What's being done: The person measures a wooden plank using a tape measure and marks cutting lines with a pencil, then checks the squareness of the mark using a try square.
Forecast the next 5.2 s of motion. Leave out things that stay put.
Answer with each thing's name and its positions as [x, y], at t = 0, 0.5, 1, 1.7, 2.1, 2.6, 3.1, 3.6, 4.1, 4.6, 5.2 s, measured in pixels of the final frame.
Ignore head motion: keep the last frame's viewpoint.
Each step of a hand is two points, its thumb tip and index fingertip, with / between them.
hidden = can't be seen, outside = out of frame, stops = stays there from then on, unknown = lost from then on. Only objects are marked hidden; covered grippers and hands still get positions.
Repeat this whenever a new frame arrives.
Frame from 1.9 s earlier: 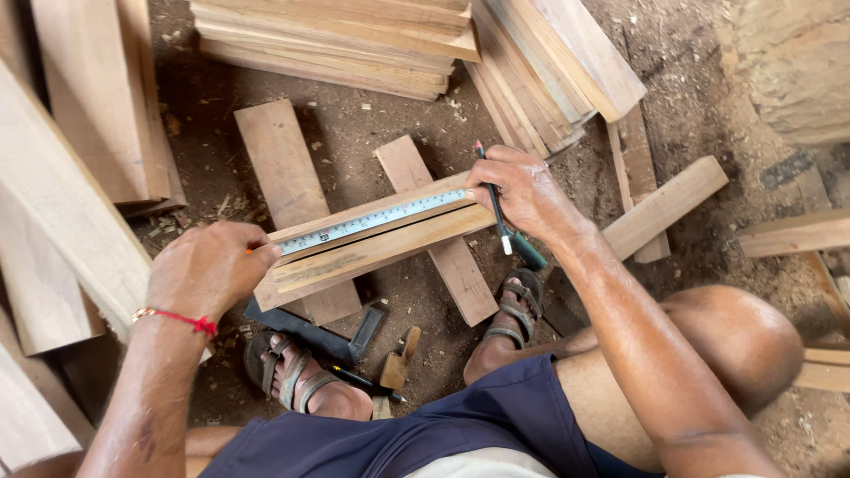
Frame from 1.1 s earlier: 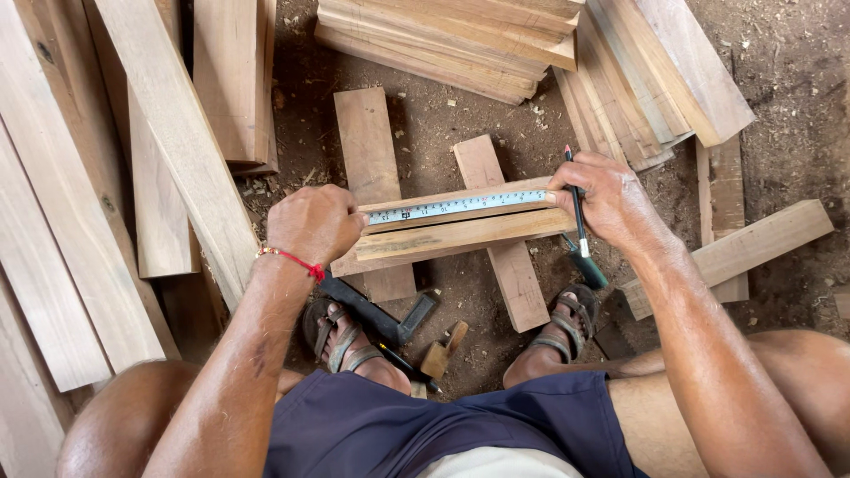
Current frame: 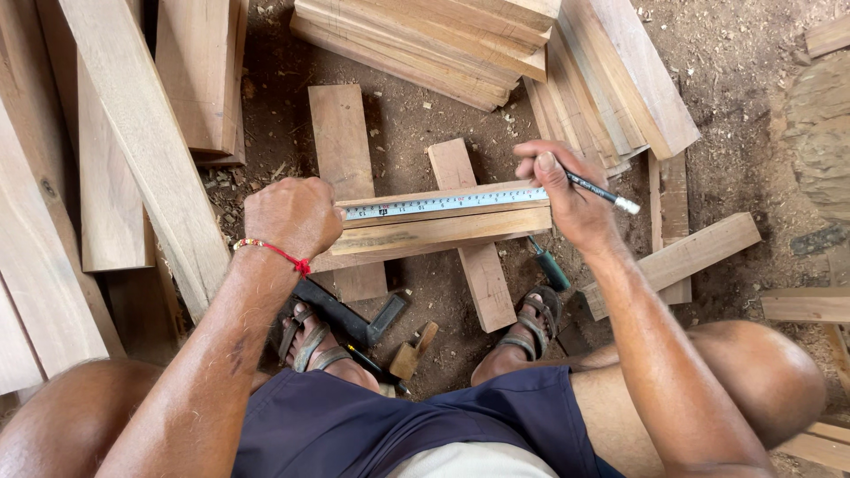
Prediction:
orange tape measure: [438, 204] [415, 207] stops
black pencil with white end: [588, 186] [528, 187] [489, 213] [489, 217] [488, 215] [488, 216] [489, 216] [490, 216] [488, 215] [490, 213] [491, 206]
right hand: [542, 160]/[521, 153] [474, 182]/[472, 177] [442, 217]/[445, 210] [444, 216]/[445, 212] [444, 216]/[445, 212] [444, 216]/[444, 214] [445, 216]/[445, 214] [447, 218]/[447, 214] [446, 218]/[447, 215] [445, 215]/[447, 212] [443, 210]/[442, 204]

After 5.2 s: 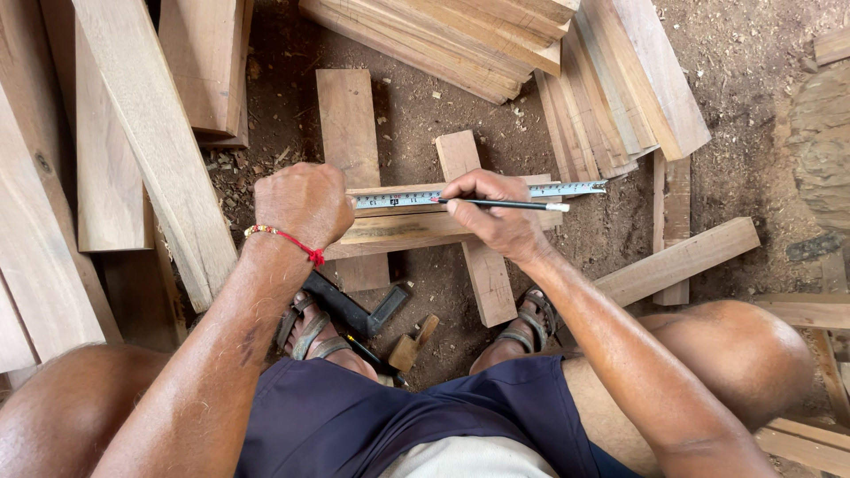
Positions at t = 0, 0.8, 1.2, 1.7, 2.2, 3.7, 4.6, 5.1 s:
black pencil with white end: [501, 203] [489, 210] [489, 210] [487, 209] [485, 211] [529, 204] [533, 202] [526, 195]
right hand: [452, 205]/[451, 199] [440, 211]/[441, 207] [440, 211]/[441, 209] [440, 210]/[439, 205] [440, 212]/[440, 208] [481, 195]/[488, 186] [480, 195]/[486, 190] [478, 193]/[479, 181]

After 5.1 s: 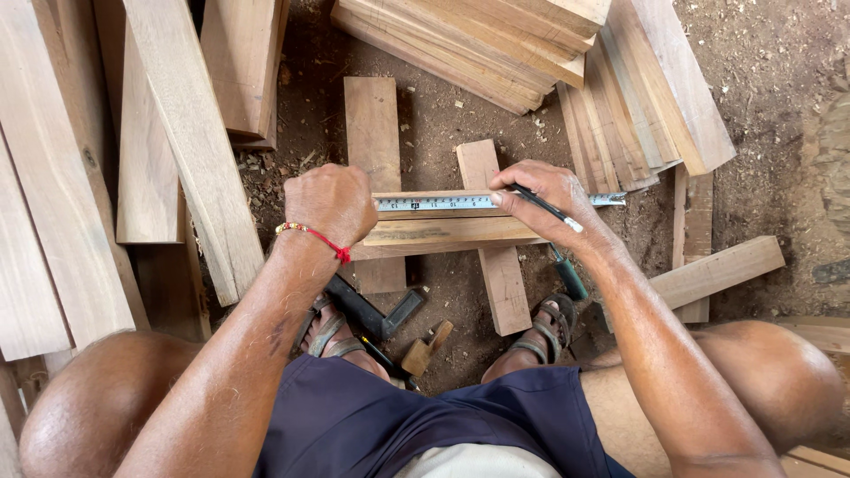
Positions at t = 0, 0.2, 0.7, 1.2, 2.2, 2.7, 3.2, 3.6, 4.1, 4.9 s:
orange tape measure: [436, 203] [440, 204] [425, 205] [420, 206] [397, 207] [397, 207] [396, 207] [395, 206] [396, 208] [467, 203]
black pencil with white end: [543, 204] [553, 196] [512, 208] [496, 211] [467, 216] [464, 221] [463, 220] [463, 221] [462, 222] [667, 175]
left hand: [359, 196]/[348, 196] [360, 198]/[347, 200] [361, 201]/[351, 199] [357, 201]/[350, 201] [367, 204]/[352, 202] [369, 204]/[353, 201] [366, 204]/[354, 202] [365, 203]/[353, 201] [362, 204]/[352, 202] [351, 205]/[332, 205]
right hand: [496, 201]/[497, 189] [503, 179]/[496, 172] [471, 207]/[471, 197] [460, 218]/[461, 208] [421, 220]/[421, 212] [420, 226]/[417, 213] [418, 224]/[415, 214] [418, 224]/[417, 214] [417, 226]/[416, 216] [636, 150]/[645, 138]

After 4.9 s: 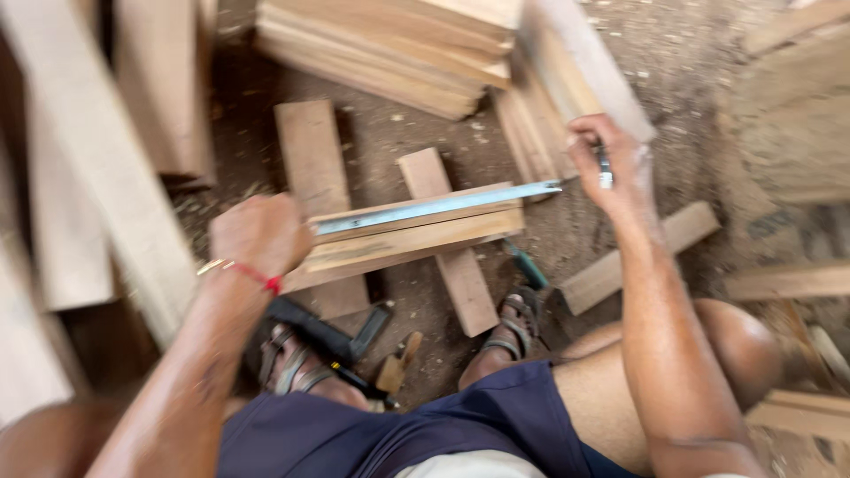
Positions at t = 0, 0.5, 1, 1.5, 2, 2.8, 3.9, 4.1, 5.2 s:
black pencil with white end: [602, 159] [578, 194] [562, 194] [555, 195] [558, 196] [555, 197] [554, 201] [562, 202] [544, 202]
left hand: [303, 228]/[284, 230] [309, 218]/[305, 218] [307, 210]/[300, 213] [308, 211]/[295, 213] [311, 211]/[300, 212] [313, 212]/[298, 213] [312, 216]/[304, 212] [308, 215]/[301, 214] [304, 219]/[295, 217]
right hand: [570, 139]/[576, 127] [551, 188]/[557, 168] [546, 190]/[543, 170] [539, 186]/[536, 167] [544, 185]/[540, 171] [539, 187]/[537, 172] [547, 195]/[536, 186] [546, 187]/[539, 176] [516, 199]/[520, 185]

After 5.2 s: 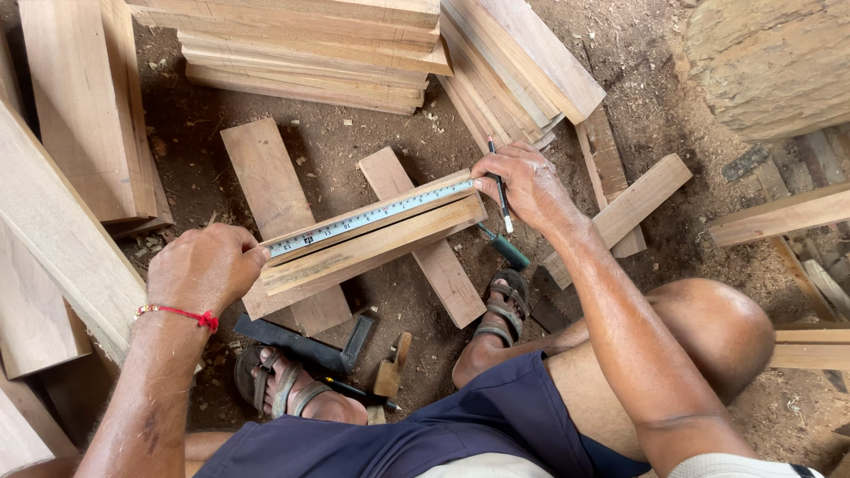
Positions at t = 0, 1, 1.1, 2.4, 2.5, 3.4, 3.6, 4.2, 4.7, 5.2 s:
orange tape measure: [365, 219] [352, 221] [351, 221] [365, 218] [364, 217] [361, 217] [375, 217] [414, 290] [440, 337] [440, 337]
black pencil with white end: [501, 187] [471, 196] [469, 195] [478, 194] [477, 194] [474, 197] [494, 200] [603, 310] [604, 300] [688, 283]
dark metal try square: [319, 351] [319, 351] [319, 351] [319, 351] [319, 351] [319, 351] [319, 351] [319, 351] [292, 356] [386, 361]
left hand: [262, 252]/[256, 251] [262, 250]/[250, 257] [262, 249]/[250, 256] [274, 247]/[254, 249] [271, 246]/[254, 250] [276, 247]/[252, 252] [292, 252]/[265, 252] [436, 326]/[408, 321] [340, 343]/[329, 343] [423, 323]/[392, 318]
right hand: [473, 190]/[474, 175] [446, 196]/[443, 185] [444, 196]/[443, 184] [451, 193]/[457, 181] [452, 192]/[456, 181] [449, 195]/[453, 182] [463, 192]/[469, 188] [555, 301]/[551, 280] [563, 289]/[556, 267] [653, 255]/[625, 240]

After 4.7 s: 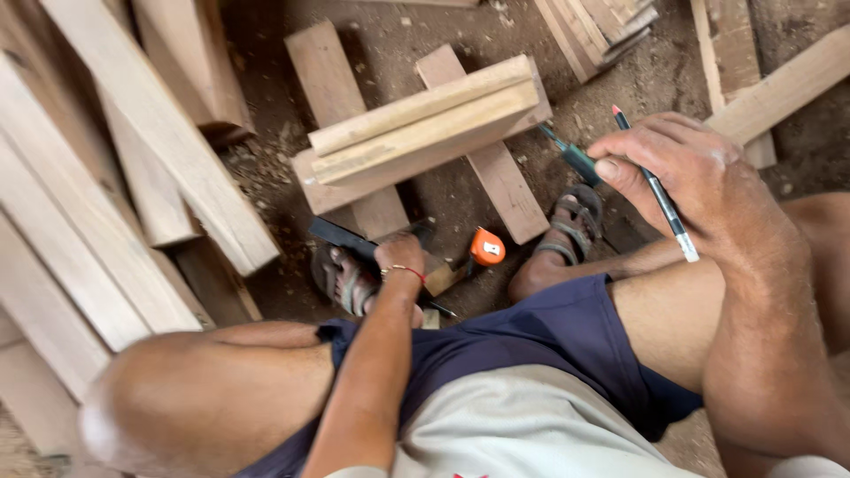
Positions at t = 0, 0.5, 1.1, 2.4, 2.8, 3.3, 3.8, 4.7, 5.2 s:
black pencil with white end: [656, 185] [780, 159] [754, 131] [576, 144] [541, 140] [524, 138] [619, 139] [548, 142] [542, 143]
dark metal try square: [368, 247] [427, 247] outside [534, 68] [498, 68] [486, 48] [484, 39] [485, 34] [484, 31]
left hand: [417, 247]/[409, 247] [483, 227]/[457, 222] [573, 156]/[519, 95] [452, 152]/[442, 96] [472, 135]/[452, 65] [462, 174]/[486, 100] stops
right hand: [602, 169]/[603, 148] [727, 120]/[698, 105] [708, 133]/[668, 132] [543, 155]/[535, 158] [510, 150]/[499, 152] [497, 143]/[488, 148] [636, 109]/[583, 124] [526, 125]/[526, 110] [520, 129]/[521, 114]

